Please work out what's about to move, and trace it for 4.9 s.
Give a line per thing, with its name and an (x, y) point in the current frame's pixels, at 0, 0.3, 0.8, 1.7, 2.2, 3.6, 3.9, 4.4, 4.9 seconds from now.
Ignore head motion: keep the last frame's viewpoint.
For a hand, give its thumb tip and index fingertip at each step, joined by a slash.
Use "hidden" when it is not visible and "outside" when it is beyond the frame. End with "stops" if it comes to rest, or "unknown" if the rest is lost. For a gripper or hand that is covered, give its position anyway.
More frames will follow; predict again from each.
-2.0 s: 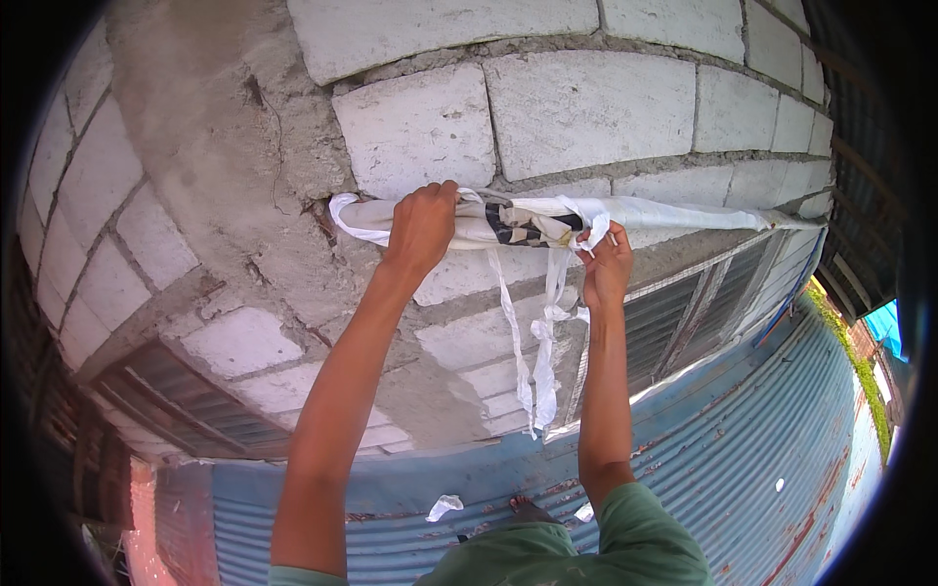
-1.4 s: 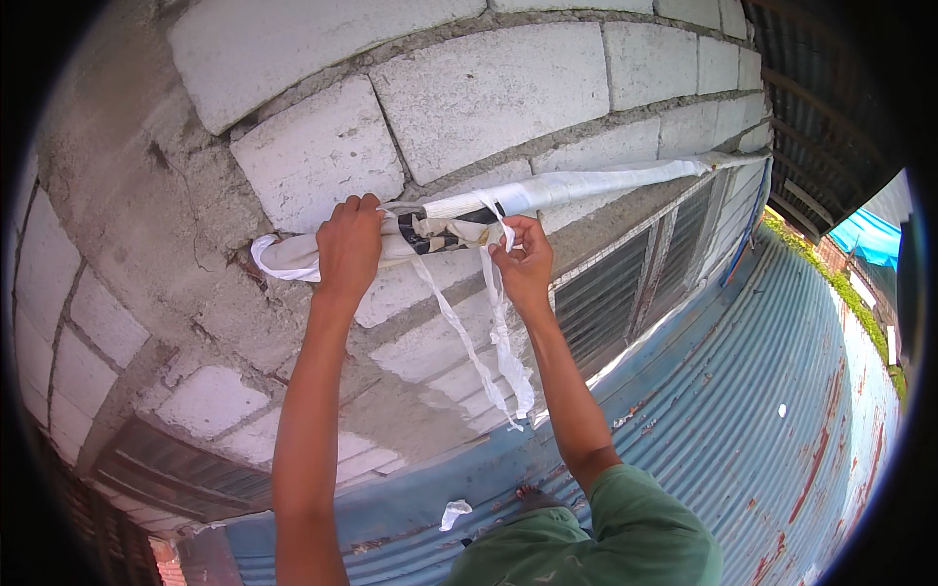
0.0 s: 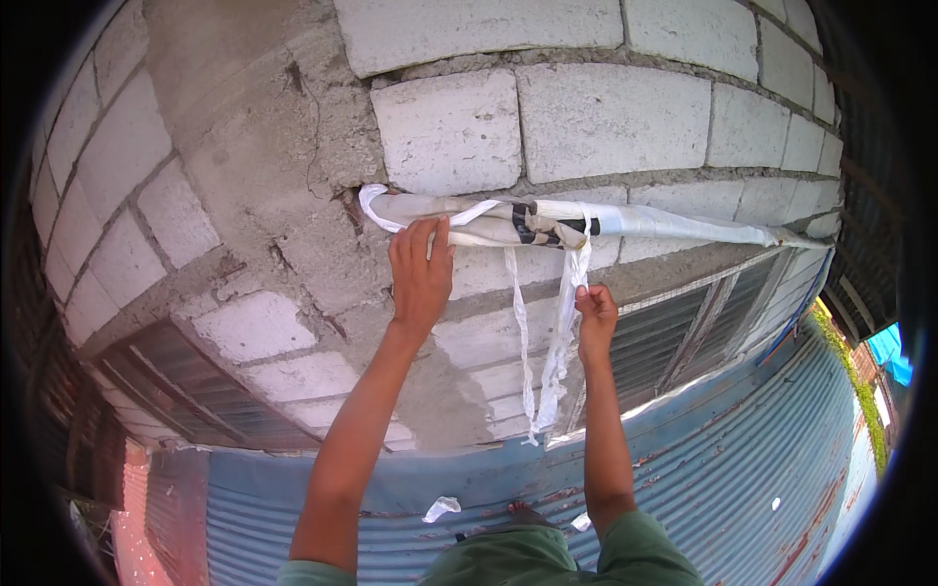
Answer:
long white tape strip: (476, 212) (454, 223) (435, 225) (420, 229) (423, 224) (396, 256) (473, 214) (477, 210) (434, 243)
left hand: (448, 251)/(448, 221) (421, 245)/(415, 228) (411, 237)/(402, 223) (386, 208)/(374, 208) (392, 216)/(377, 207) (427, 260)/(444, 240) (485, 239)/(485, 233) (474, 237)/(467, 224) (455, 235)/(460, 232)
right hand: (580, 288)/(580, 295) (588, 283)/(590, 287) (488, 232)/(484, 217) (453, 238)/(457, 236) (451, 200)/(450, 194) (414, 273)/(414, 258) (486, 224)/(488, 209) (492, 202)/(496, 191) (488, 196)/(474, 172)

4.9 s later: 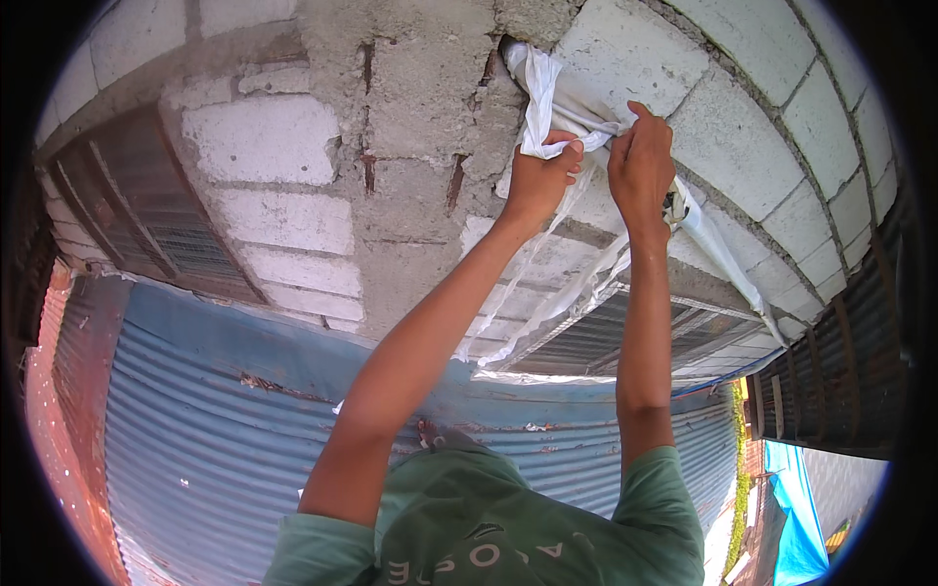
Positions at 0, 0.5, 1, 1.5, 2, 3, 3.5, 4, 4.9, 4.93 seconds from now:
long white tape strip: (539, 139) (522, 144) (492, 187) (397, 329) (416, 425) (581, 302) (569, 134) (448, 269) (268, 242) (275, 237)
left hand: (579, 145)/(578, 146) (578, 148)/(576, 144) (583, 173)/(580, 163) (450, 364)/(443, 407) (413, 379)/(440, 355) (558, 120)/(550, 131) (466, 121)/(474, 140) (441, 101)/(532, 109) (224, 362)/(230, 360) (251, 355)/(254, 355)
right hand: (627, 133)/(631, 106) (609, 144)/(617, 136) (538, 234)/(525, 207) (520, 283)/(543, 244) (434, 427)/(453, 433) (683, 441)/(665, 445) (875, 201)/(871, 188) (454, 288)/(469, 282) (364, 455)/(373, 448) (356, 481)/(360, 472)

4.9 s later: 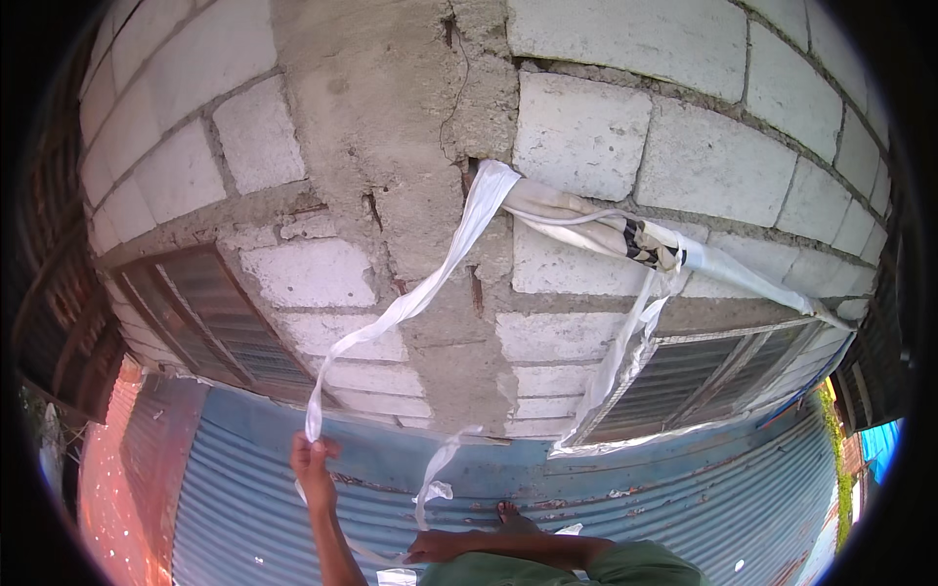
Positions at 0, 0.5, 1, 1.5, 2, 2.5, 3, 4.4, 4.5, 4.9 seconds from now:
long white tape strip: (334, 352) (498, 362) stops
crumpled white tape strip: (633, 330) (633, 330) (633, 330) (633, 330) (633, 330) (633, 330) (633, 330) (670, 326) (665, 338) (544, 428)
beige hose with black tape: (621, 233) (621, 233) (583, 271) (522, 292) (546, 284) stops
left hand: (320, 444)/(323, 445) (391, 394)/(354, 377) (541, 230)/(547, 201) (544, 248)/(538, 213) (540, 240)/(543, 209) (527, 204)/(529, 171) (527, 211)/(521, 175) (662, 287)/(639, 271) (663, 283)/(643, 271) (610, 360)/(609, 379)
right hand: (419, 551)/(424, 544) (562, 342)/(571, 328) (571, 308)/(585, 294) (504, 329)/(510, 315) (572, 425)/(589, 408) outside (610, 551)/(617, 547) (706, 328)/(688, 345) (706, 351)/(692, 365) (596, 479)/(599, 470)

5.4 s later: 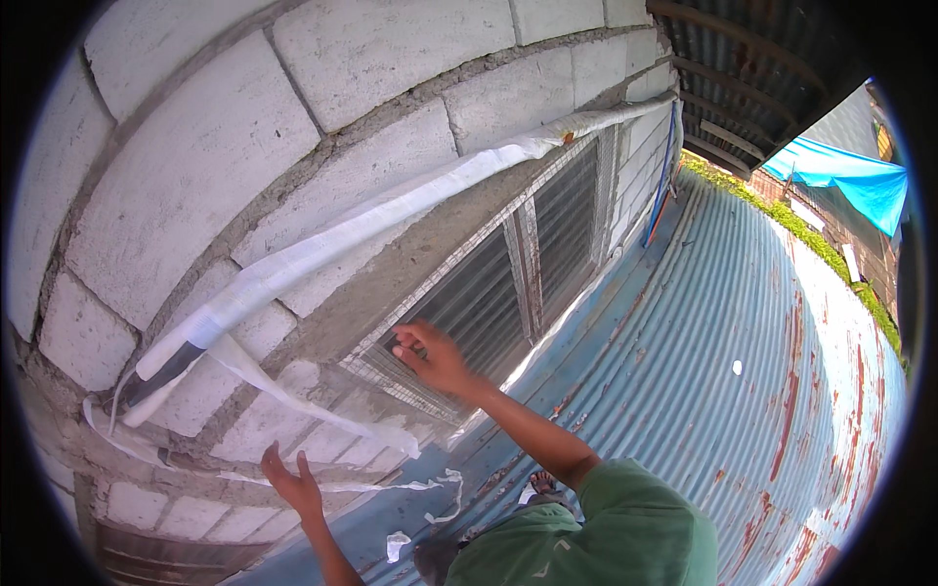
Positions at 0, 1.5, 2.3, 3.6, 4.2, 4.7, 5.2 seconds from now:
wide white wrapping tape: (300, 403) (318, 413) (318, 391) (301, 404) (273, 423) stops
white foam insulation tube: (154, 401) (154, 401) (154, 401) (154, 401) (154, 401) (155, 400) (171, 383)
left hand: (298, 459)/(273, 445) (175, 299)/(174, 331) (187, 372)/(171, 344) (386, 538)/(378, 523) (247, 335)/(211, 295) (221, 354)/(196, 345) (196, 357)/(199, 353)
right hand: (397, 354)/(396, 332) (453, 202)/(480, 159) (480, 194)/(489, 147) (309, 313)/(302, 292) (239, 289)/(260, 256) (236, 284)/(254, 267) (233, 286)/(251, 266)

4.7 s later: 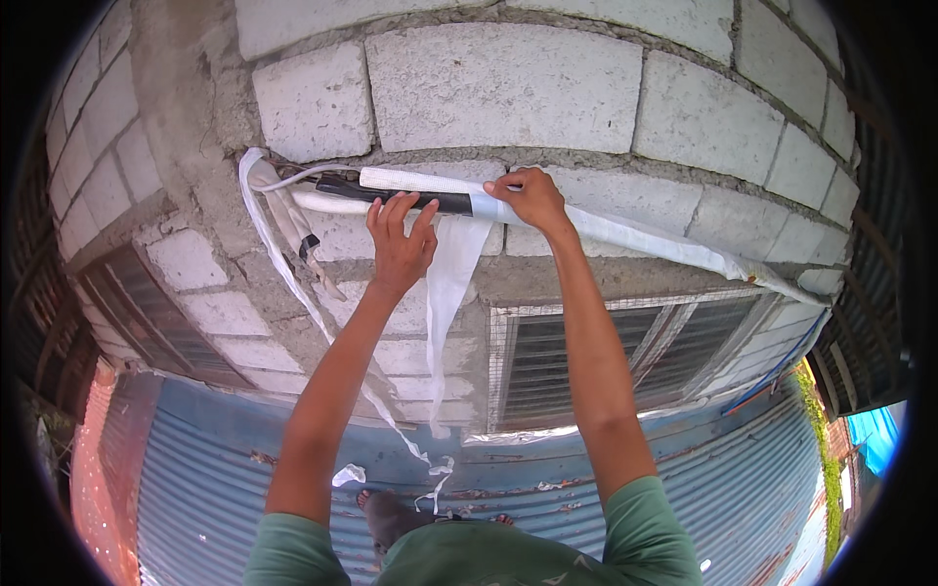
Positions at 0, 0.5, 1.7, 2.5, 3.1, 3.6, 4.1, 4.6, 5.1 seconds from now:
wide white wrapping tape: (444, 300) (444, 300) (478, 286) (496, 256) (497, 293) (492, 349) (411, 336) (321, 325) (326, 335)
white foam insulation tube: (340, 204) (354, 206) (311, 247) (325, 263) stops
left hand: (433, 223)/(427, 199) (400, 208)/(403, 208) (377, 277)/(317, 264) (462, 197)/(464, 189) (469, 339)/(473, 332) (449, 367)/(451, 348) (437, 132)/(412, 139) (427, 112)/(417, 116) (388, 69)/(387, 54)
right hand: (483, 189)/(498, 189) (484, 188)/(500, 187) (471, 187)/(477, 185) (499, 245)/(504, 235) (465, 457)/(456, 437) (500, 422)/(501, 424) (444, 479)/(441, 481) (392, 502)/(389, 503) (402, 498)/(400, 500)

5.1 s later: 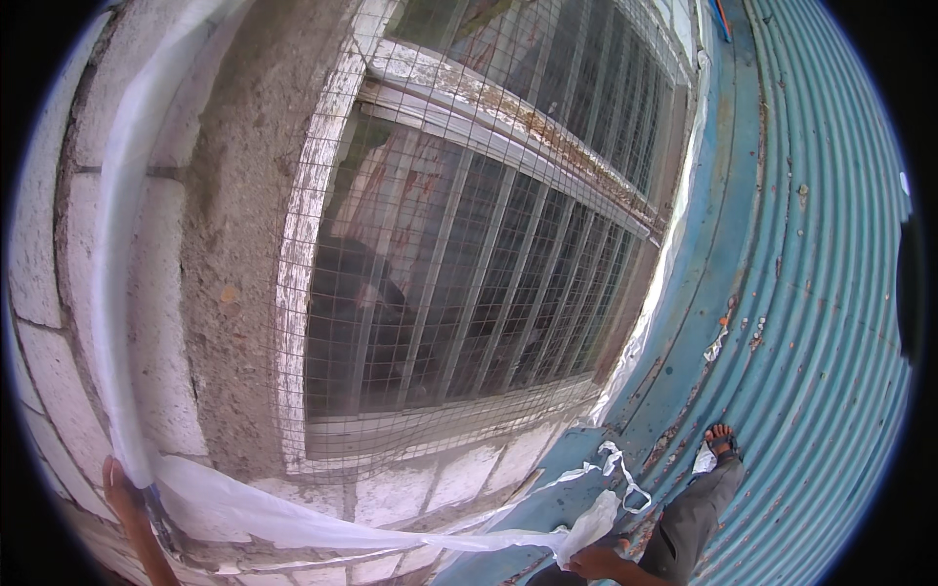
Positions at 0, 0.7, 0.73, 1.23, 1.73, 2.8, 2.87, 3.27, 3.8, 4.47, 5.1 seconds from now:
wide white wrapping tape: (359, 536) (326, 498) (324, 492) (264, 437) (318, 449) (327, 476) (318, 479) (284, 494) (288, 526) (281, 530) (266, 462)
left hand: (112, 464)/(108, 452) (195, 535)/(169, 507) (209, 548)/(173, 514) (366, 551)/(329, 514) (420, 569)/(406, 557) (149, 439)/(152, 425) (148, 439)/(154, 429) (153, 422)/(163, 414) (152, 422)/(153, 416) (147, 424)/(161, 431) (187, 453)/(159, 428)
right hand: (566, 568)/(572, 565) (587, 519)/(600, 513) (587, 516)/(601, 509) (235, 480)/(237, 451) outside/(343, 526) (369, 526)/(352, 494) (302, 500)/(281, 462) (210, 458)/(208, 433) (211, 466)/(207, 456) (207, 501)/(206, 476) (144, 363)/(174, 362)

